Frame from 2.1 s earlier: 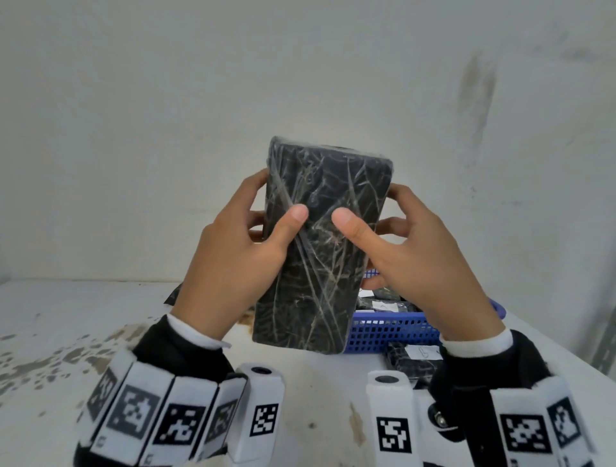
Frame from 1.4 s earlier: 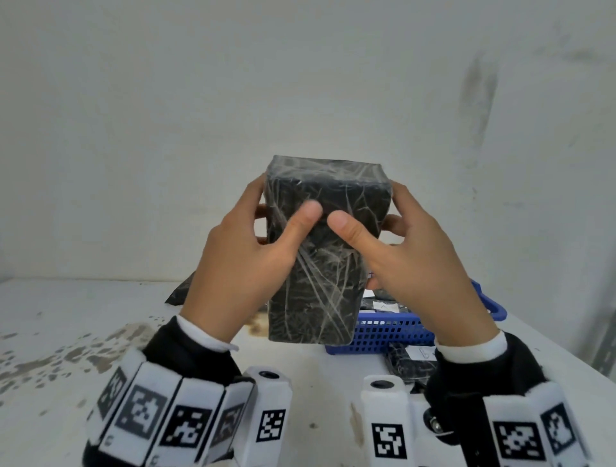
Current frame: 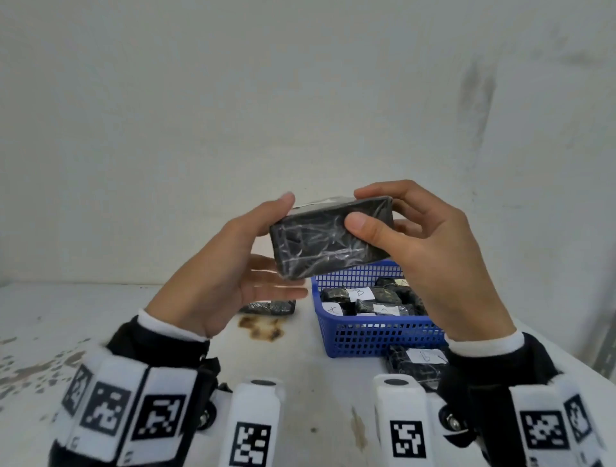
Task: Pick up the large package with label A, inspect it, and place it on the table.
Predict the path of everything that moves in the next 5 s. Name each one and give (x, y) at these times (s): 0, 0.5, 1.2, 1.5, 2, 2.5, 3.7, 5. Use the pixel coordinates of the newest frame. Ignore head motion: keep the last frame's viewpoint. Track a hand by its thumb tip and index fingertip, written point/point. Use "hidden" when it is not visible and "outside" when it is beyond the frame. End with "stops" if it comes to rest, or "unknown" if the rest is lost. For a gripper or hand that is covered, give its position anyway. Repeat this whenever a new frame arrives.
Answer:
large black wrapped package with label A: (332, 236) (321, 201) (322, 184) (318, 188) (320, 198) (322, 219) (336, 255) (322, 251)
left hand: (297, 201)/(312, 223) (315, 253)/(292, 201) (320, 244)/(283, 183) (306, 227)/(280, 195) (304, 232)/(278, 170) (306, 223)/(280, 185) (315, 213)/(291, 208) (325, 187)/(289, 161)
right hand: (348, 223)/(354, 199) (348, 248)/(365, 190) (325, 253)/(351, 174) (340, 233)/(359, 173) (340, 224)/(355, 186) (334, 231)/(351, 200) (345, 222)/(360, 190) (359, 195)/(360, 177)

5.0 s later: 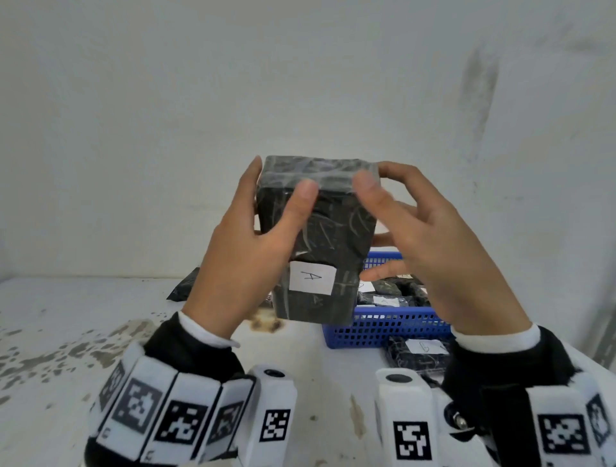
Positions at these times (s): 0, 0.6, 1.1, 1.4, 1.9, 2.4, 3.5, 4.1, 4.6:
large black wrapped package with label A: (319, 241) (326, 237) (294, 208) (312, 184) (329, 189) (326, 216) (334, 309) (294, 366) (319, 363)
left hand: (320, 176)/(285, 151) (302, 190)/(295, 189) (279, 192)/(246, 165) (230, 152)/(224, 171) (306, 220)/(241, 158) (296, 200)/(222, 176) (265, 271)/(263, 317) (231, 326)/(224, 375) (252, 329)/(249, 363)
right hand: (354, 184)/(356, 167) (339, 199)/(361, 191) (355, 194)/(375, 158) (354, 233)/(409, 146) (359, 213)/(425, 139) (360, 199)/(427, 135) (410, 287)/(399, 291) (442, 364)/(426, 341) (438, 366)/(421, 349)

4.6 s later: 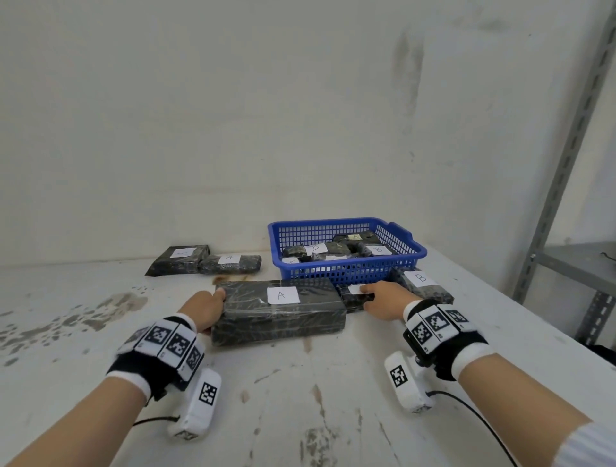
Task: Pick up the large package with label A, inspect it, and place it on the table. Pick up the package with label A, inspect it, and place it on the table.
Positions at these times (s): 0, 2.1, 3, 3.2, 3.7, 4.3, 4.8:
large black wrapped package with label A: (278, 309) (290, 316) stops
small rounded black wrapped package with label A: (230, 263) (211, 246) (256, 184) (257, 183) (260, 181) (257, 180) (255, 177)
left hand: (219, 287)/(220, 314) (151, 261)/(158, 273) (216, 189)/(222, 161) (226, 195)/(225, 159) (243, 196)/(234, 165) (258, 186)/(231, 164) (229, 170)/(232, 171)
right hand: (369, 301)/(360, 291) (225, 255)/(228, 243) (299, 188)/(292, 161) (296, 189)/(291, 156) (285, 185)/(291, 146) (260, 187)/(290, 144) (283, 168)/(288, 147)

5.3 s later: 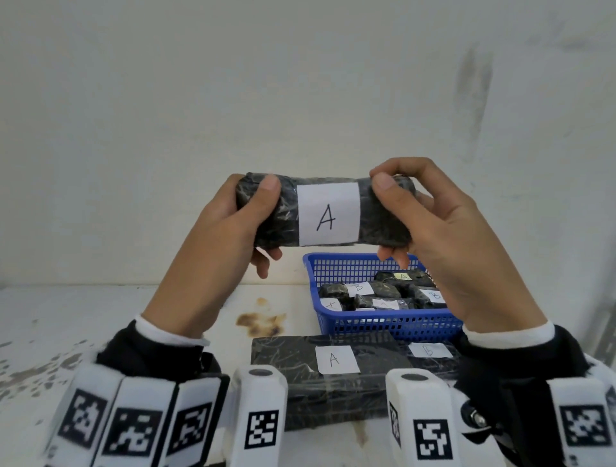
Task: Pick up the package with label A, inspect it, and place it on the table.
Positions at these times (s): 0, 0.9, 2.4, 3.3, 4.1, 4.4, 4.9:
small rounded black wrapped package with label A: (326, 212) (325, 203) (327, 203) (339, 207) (330, 206) (326, 210) (323, 202)
left hand: (276, 175)/(288, 197) (274, 176)/(285, 193) (316, 226)/(293, 168) (306, 197)/(295, 168) (312, 199)/(286, 181) (304, 186)/(278, 192) (266, 164)/(283, 190)
right hand: (378, 177)/(371, 180) (371, 177)/(358, 176) (362, 196)/(382, 153) (386, 184)/(382, 170) (349, 209)/(375, 160) (355, 186)/(369, 169) (384, 166)/(361, 184)

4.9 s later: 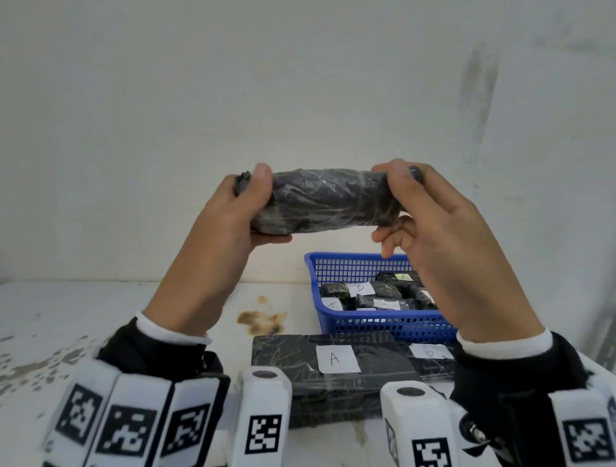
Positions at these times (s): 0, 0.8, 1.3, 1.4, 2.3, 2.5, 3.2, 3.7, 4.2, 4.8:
small rounded black wrapped package with label A: (327, 200) (337, 211) (338, 201) (336, 200) (329, 210) (326, 230) (338, 249) (336, 240) (342, 223) (329, 209)
left hand: (270, 162)/(287, 188) (325, 189)/(292, 198) (322, 208)/(282, 170) (324, 203)/(283, 168) (290, 184)/(285, 176) (293, 189)/(296, 171) (306, 196)/(308, 197) (321, 204)/(326, 192) (327, 208)/(333, 201) (316, 216)/(294, 185)
right hand: (389, 165)/(366, 183) (355, 192)/(377, 190) (359, 195)/(378, 146) (360, 195)/(394, 136) (379, 192)/(374, 179) (368, 202)/(370, 206) (348, 214)/(333, 195) (349, 215)/(341, 197) (338, 219)/(337, 204) (332, 236)/(368, 129)

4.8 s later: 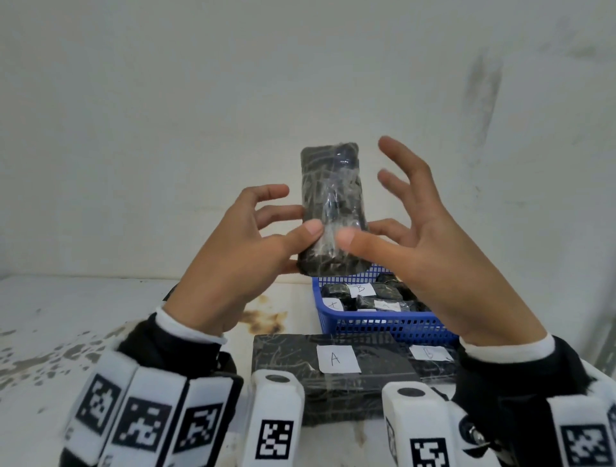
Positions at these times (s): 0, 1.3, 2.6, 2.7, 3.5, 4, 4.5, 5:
small rounded black wrapped package with label A: (333, 209) (337, 230) (332, 226) (327, 227) (326, 211) (330, 230) (332, 250) (332, 250)
left hand: (320, 216)/(298, 184) (321, 204)/(324, 195) (312, 178)/(327, 215) (310, 195)/(315, 219) (315, 207)/(309, 187) (319, 206)/(315, 198) (325, 203)/(324, 200) (326, 196)/(327, 202)
right hand: (336, 236)/(374, 130) (350, 209)/(341, 197) (336, 223)/(335, 209) (326, 225)/(327, 209) (339, 230)/(347, 176) (347, 218)/(337, 197) (348, 216)/(343, 199) (347, 210)/(340, 208)

